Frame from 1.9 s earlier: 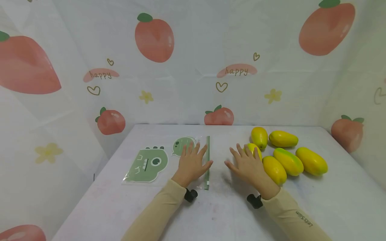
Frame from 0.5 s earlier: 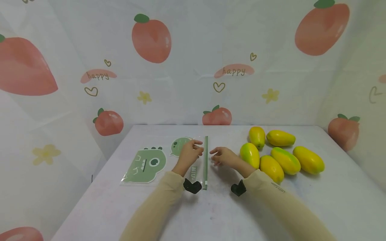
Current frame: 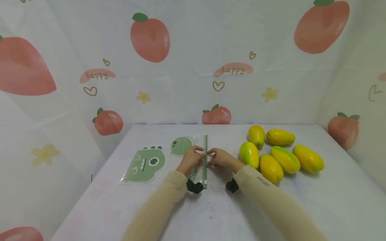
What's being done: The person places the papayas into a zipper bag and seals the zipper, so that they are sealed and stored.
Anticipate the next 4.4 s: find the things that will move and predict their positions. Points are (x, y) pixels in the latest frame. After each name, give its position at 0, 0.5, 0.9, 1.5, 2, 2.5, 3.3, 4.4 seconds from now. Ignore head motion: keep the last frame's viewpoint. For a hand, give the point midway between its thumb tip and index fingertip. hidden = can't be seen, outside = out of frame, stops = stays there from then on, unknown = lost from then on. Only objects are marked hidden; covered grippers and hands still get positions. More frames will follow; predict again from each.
clear zipper bag with green dinosaur print: (168, 161) (168, 160) (168, 160) (168, 160) (168, 160) (167, 160) (175, 158) (177, 155)
left hand: (203, 154) (203, 156) (203, 157) (202, 157) (201, 156) (199, 155) (191, 141) (181, 137)
right hand: (206, 159) (205, 161) (205, 161) (205, 161) (204, 160) (203, 161) (208, 150) (213, 149)

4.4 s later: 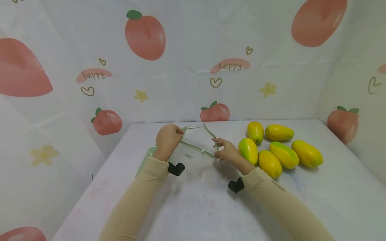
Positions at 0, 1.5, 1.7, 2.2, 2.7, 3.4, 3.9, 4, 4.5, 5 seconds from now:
left hand: (179, 135) (195, 143) stops
right hand: (212, 147) (207, 146) (207, 146) (217, 138) (245, 121) (279, 136) (276, 157) (275, 158) (268, 161) (264, 164)

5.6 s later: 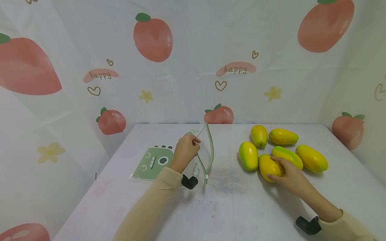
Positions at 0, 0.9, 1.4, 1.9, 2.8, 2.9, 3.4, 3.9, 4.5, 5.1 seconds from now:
yellow papaya: (271, 169) (276, 165) (274, 159) (258, 157) (228, 163) (226, 163) (219, 163) (216, 162) (213, 160) (209, 160)
right hand: (268, 167) (276, 164) (275, 157) (259, 156) (227, 164) (225, 164) (219, 162) (217, 161) (219, 158) (215, 157)

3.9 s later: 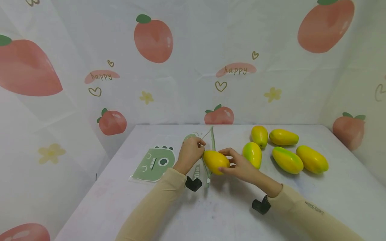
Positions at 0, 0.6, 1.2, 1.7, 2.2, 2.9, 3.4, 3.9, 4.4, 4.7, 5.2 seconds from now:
yellow papaya: (216, 163) (214, 161) (210, 160) (206, 162) (202, 162) stops
right hand: (217, 162) (219, 158) (215, 157) (211, 160) (208, 161) (214, 158) (229, 141) (252, 134) (252, 146) (252, 150) (251, 151)

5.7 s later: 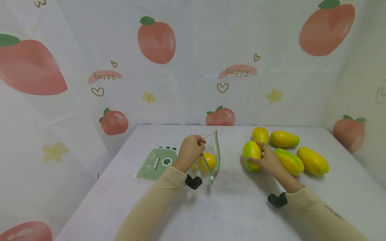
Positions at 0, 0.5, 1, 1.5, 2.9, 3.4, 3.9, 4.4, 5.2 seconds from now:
yellow papaya with green streak: (252, 156) (250, 148) (243, 150) (231, 161) (217, 164) (212, 162) (208, 162) (205, 163) (199, 164)
right hand: (252, 151) (251, 143) (243, 145) (230, 159) (218, 165) (217, 163) (215, 162) (212, 163) (208, 163)

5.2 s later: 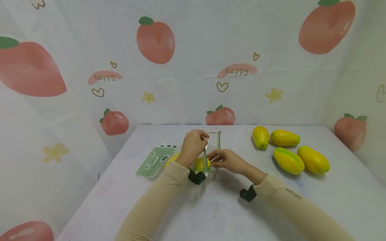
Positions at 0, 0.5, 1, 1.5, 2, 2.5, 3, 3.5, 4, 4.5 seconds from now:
yellow papaya with green streak: (289, 161) (289, 161) (289, 161) (289, 161) (289, 161) (289, 161) (288, 161) (287, 161) (286, 161) (280, 154)
right hand: (208, 163) (216, 156) (240, 143) (274, 133) (288, 140) (287, 151) (286, 154) (283, 158) (282, 158) (277, 150)

